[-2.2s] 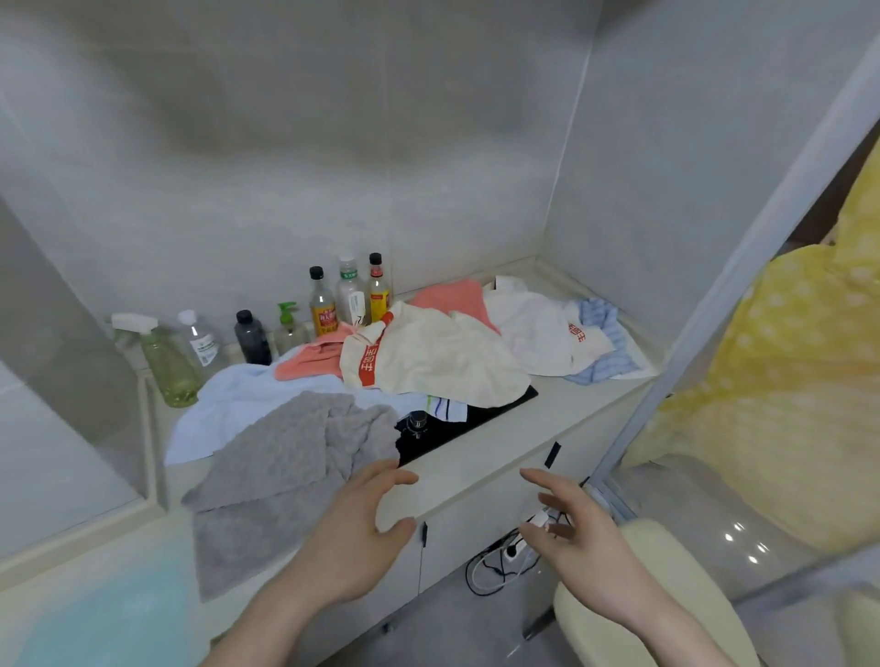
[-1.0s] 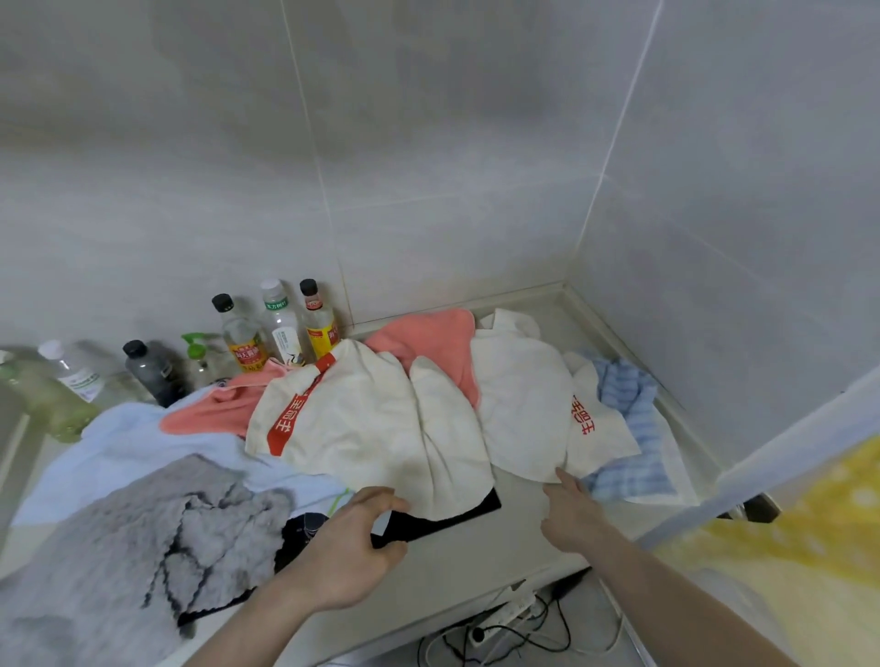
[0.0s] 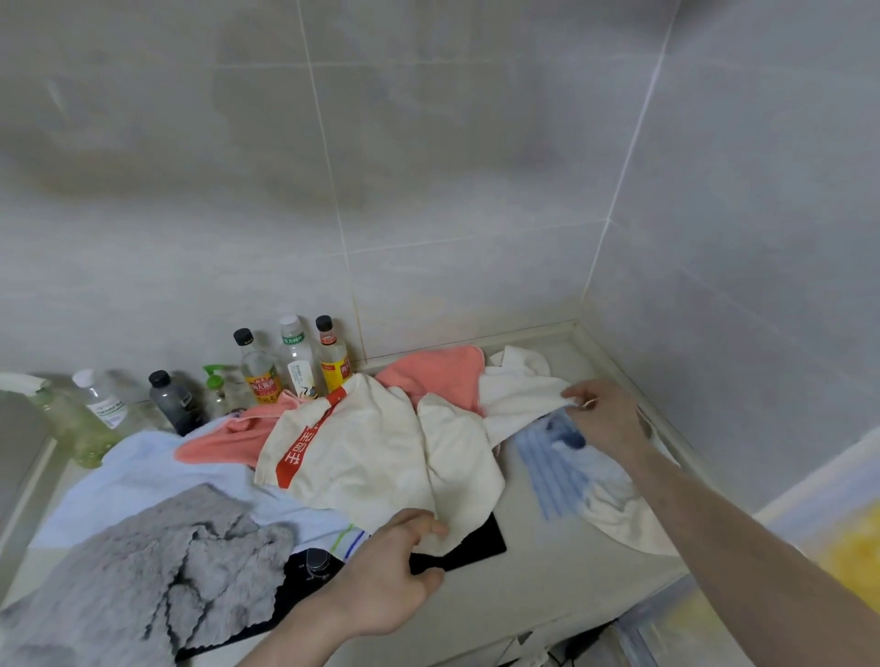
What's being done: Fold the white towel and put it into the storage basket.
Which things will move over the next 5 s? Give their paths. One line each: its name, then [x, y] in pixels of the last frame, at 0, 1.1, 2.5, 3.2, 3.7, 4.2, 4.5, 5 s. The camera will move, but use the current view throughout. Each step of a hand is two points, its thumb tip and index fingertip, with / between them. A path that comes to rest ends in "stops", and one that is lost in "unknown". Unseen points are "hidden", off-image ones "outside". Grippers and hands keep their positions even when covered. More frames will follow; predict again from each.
cream-white towel with red band: [385, 461] [389, 468] [384, 443] [413, 483] [410, 458] [395, 476] [415, 482] [391, 402]
white towel with red lettering: [529, 395] [551, 450] stops
blue checked cloth: [557, 461] [637, 463] stops
left hand: [442, 566]/[451, 526] [402, 596]/[410, 558] [440, 505]/[427, 461] [442, 424]/[440, 438] [367, 487]/[389, 445] [382, 475]/[390, 474] [365, 454]/[357, 458] [299, 382]/[317, 365]
right hand: [579, 412]/[566, 401] [494, 528]/[504, 534] [460, 456]/[458, 454] [430, 561]/[444, 499] [476, 443]/[475, 454] [430, 453]/[427, 449] [480, 475]/[489, 479] [480, 330]/[493, 339]

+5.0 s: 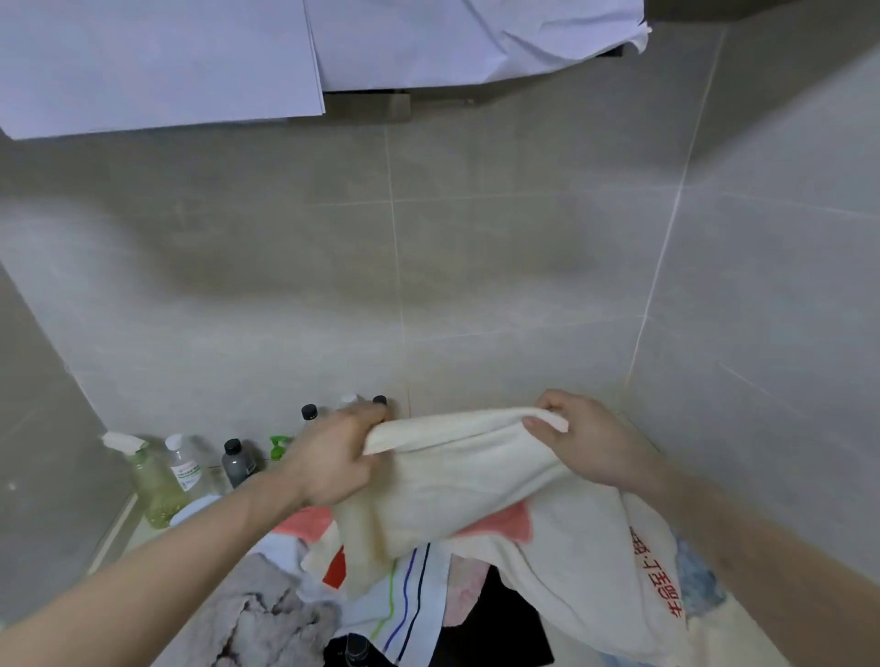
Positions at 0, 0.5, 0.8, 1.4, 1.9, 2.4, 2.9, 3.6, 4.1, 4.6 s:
cream-white towel with red band: [440, 481] [459, 416] [466, 438] [467, 524] [464, 538] [469, 505] [462, 597] [459, 613] [461, 616] [463, 627]
left hand: [370, 456]/[386, 441] [389, 345]/[385, 351] [367, 275]/[352, 301] [397, 385]/[383, 389] [368, 384]/[382, 385] [378, 347]/[393, 345] [382, 461]/[388, 464] outside outside outside
right hand: [527, 418]/[539, 426] [594, 285]/[603, 319] [625, 242]/[620, 274] [516, 399]/[534, 391] [525, 383]/[526, 393] [535, 342]/[532, 346] [534, 474]/[528, 473] outside outside outside

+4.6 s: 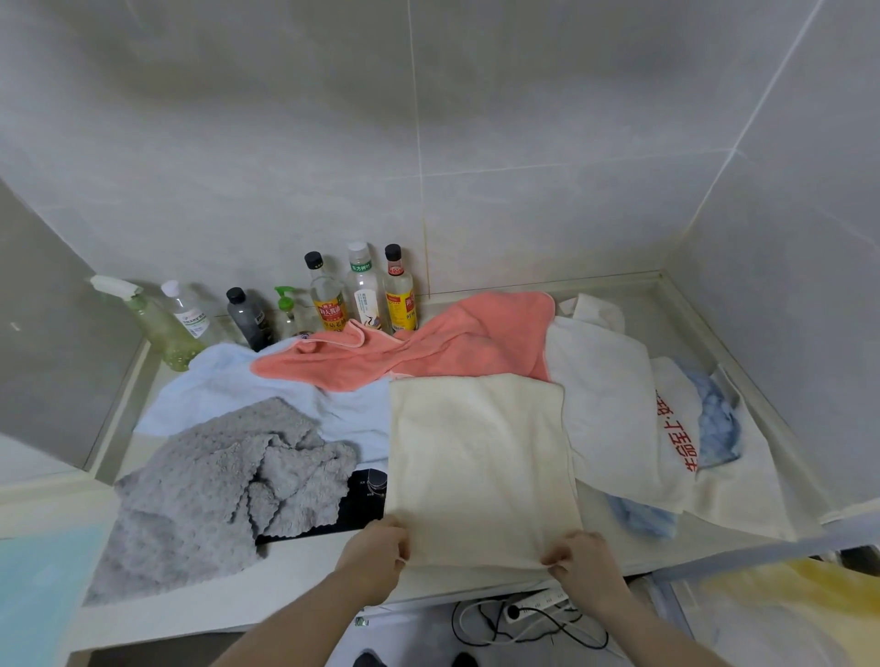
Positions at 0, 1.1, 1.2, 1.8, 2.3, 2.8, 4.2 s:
cream-white towel with red band: [478, 470] [486, 505] [487, 533] [484, 536] [488, 521] [489, 508] [507, 520]
left hand: [396, 559]/[403, 560] [384, 587]/[378, 596] [381, 621]/[374, 624] [385, 558]/[391, 565] [407, 498]/[399, 489] [406, 458]/[400, 455] [414, 512]/[418, 520]
right hand: [554, 572]/[546, 572] [583, 601]/[587, 610] [587, 650]/[592, 648] [585, 570]/[574, 565] [572, 504]/[578, 505] [578, 479]/[576, 490] [579, 488]/[581, 495]

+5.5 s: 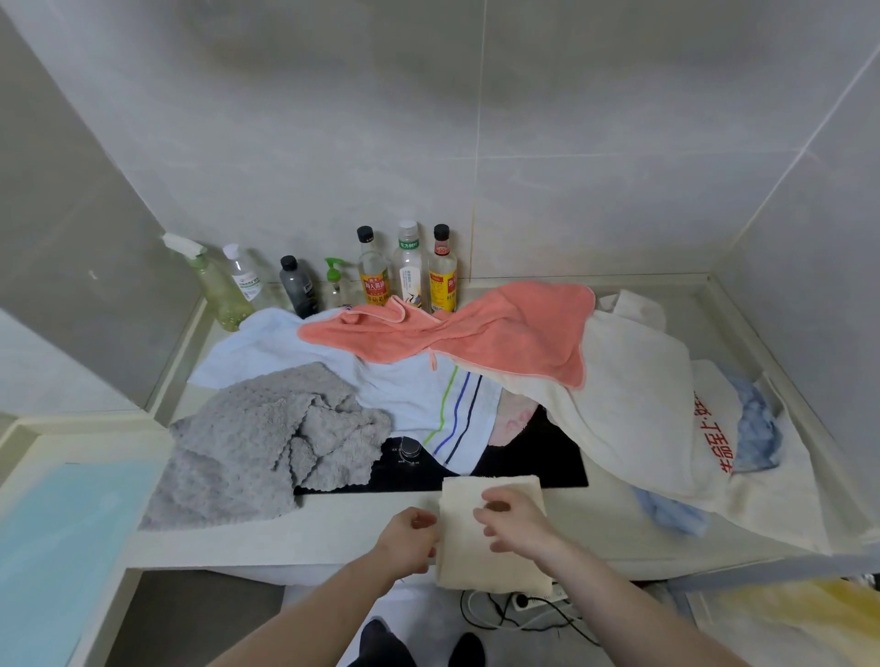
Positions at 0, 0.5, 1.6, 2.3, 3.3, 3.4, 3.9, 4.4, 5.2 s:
cream-white towel with red band: [488, 536] [492, 534] [492, 493] [500, 499] [490, 515] [488, 515] [489, 518] [489, 518] outside
left hand: [435, 533]/[434, 522] [457, 502]/[437, 492] [452, 459]/[455, 453] [477, 494]/[476, 471] [461, 513]/[456, 514] [459, 513]/[440, 507] [448, 528]/[437, 524] [452, 522]/[435, 513] outside
right hand: [476, 513]/[479, 498] [528, 506]/[548, 492] [527, 464]/[524, 453] [538, 506]/[533, 490] [518, 518]/[527, 525] [517, 520]/[533, 521] [521, 523]/[533, 513] [520, 520]/[527, 511] outside

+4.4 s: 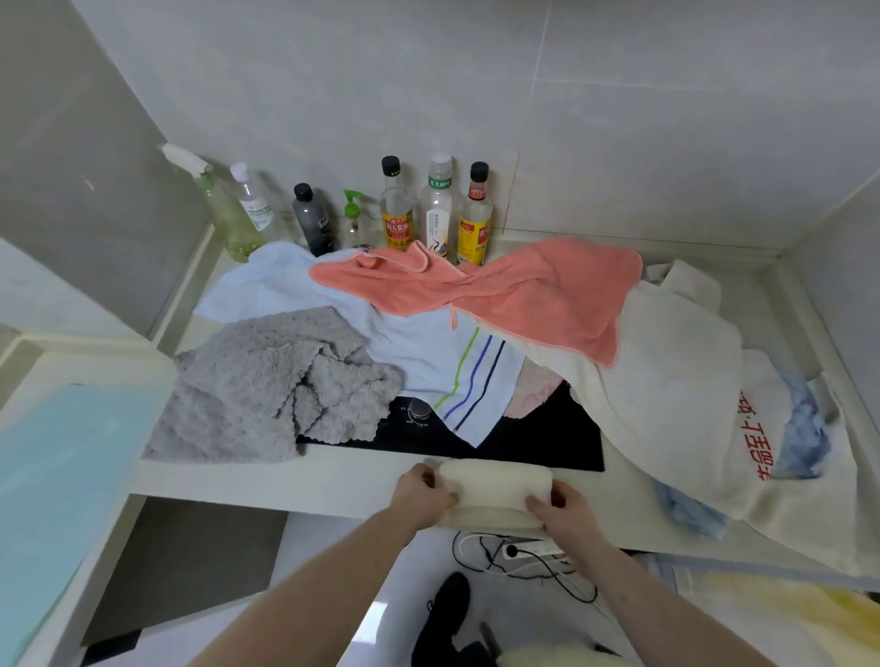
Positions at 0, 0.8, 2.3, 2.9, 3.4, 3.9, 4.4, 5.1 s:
cream-white towel with red band: [495, 492] outside hidden hidden hidden hidden hidden hidden
left hand: [456, 493]/[440, 480] outside unknown
right hand: [527, 499]/[535, 489] outside/[231, 666] unknown

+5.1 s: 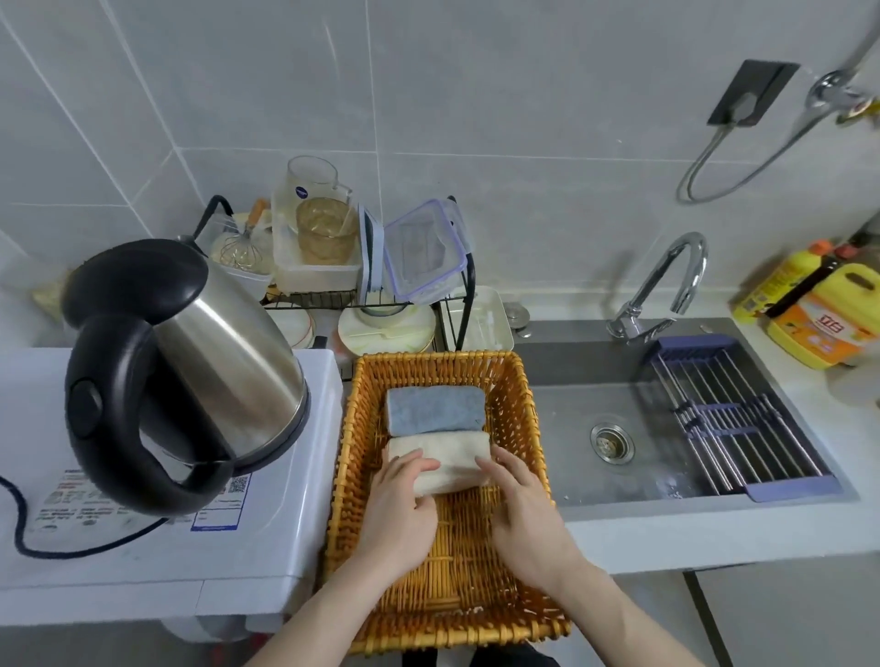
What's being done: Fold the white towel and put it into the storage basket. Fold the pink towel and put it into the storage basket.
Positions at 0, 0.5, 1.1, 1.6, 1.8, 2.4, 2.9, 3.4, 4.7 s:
cream-white towel with red band: [440, 461] [475, 482] hidden hidden hidden hidden hidden hidden hidden
left hand: [423, 491]/[440, 457] [586, 515]/[621, 495] outside unknown
right hand: [508, 509]/[479, 454] [703, 597]/[694, 518] outside unknown

